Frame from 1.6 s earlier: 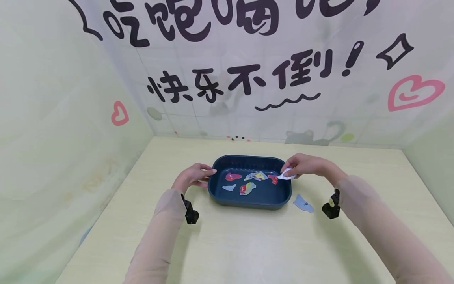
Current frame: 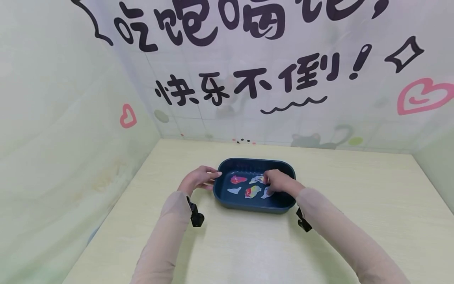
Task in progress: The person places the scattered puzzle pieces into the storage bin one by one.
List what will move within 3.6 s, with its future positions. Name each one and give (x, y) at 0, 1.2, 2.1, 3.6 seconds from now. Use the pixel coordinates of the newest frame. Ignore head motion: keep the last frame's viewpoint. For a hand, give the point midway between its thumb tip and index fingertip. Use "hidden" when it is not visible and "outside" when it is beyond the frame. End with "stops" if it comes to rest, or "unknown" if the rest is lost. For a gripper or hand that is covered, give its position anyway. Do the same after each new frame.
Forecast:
larger blue puzzle piece with a dark spot: (310, 208) (310, 208) (307, 206) (278, 187)
right hand: (257, 187) (295, 191) (298, 206) (270, 187)

